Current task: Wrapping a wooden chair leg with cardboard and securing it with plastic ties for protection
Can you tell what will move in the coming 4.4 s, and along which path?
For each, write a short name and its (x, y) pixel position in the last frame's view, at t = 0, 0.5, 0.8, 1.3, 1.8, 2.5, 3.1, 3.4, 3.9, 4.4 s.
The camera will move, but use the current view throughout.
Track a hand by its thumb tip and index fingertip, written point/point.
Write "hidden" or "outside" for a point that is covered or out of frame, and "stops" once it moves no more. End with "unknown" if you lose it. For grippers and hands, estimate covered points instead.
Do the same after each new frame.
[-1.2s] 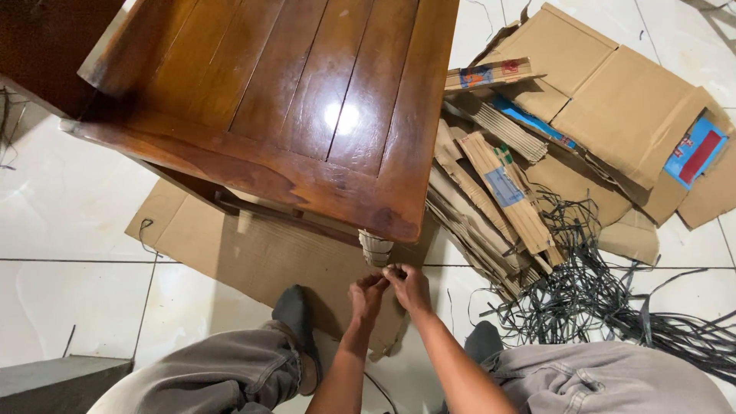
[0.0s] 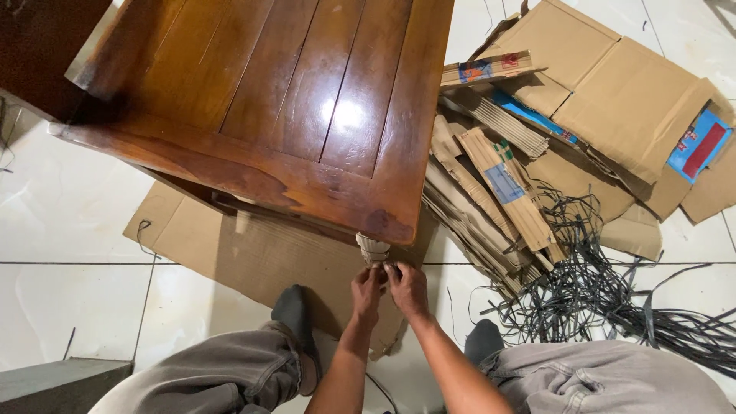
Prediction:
right hand: (386, 266)/(390, 272) (390, 268)/(394, 276) (392, 266)/(397, 271) (391, 270)/(392, 273) (389, 268)/(388, 276) (386, 268)/(392, 274) (393, 265)/(401, 268) (395, 267)/(399, 270) (397, 276)/(397, 275) (397, 283)/(398, 285)

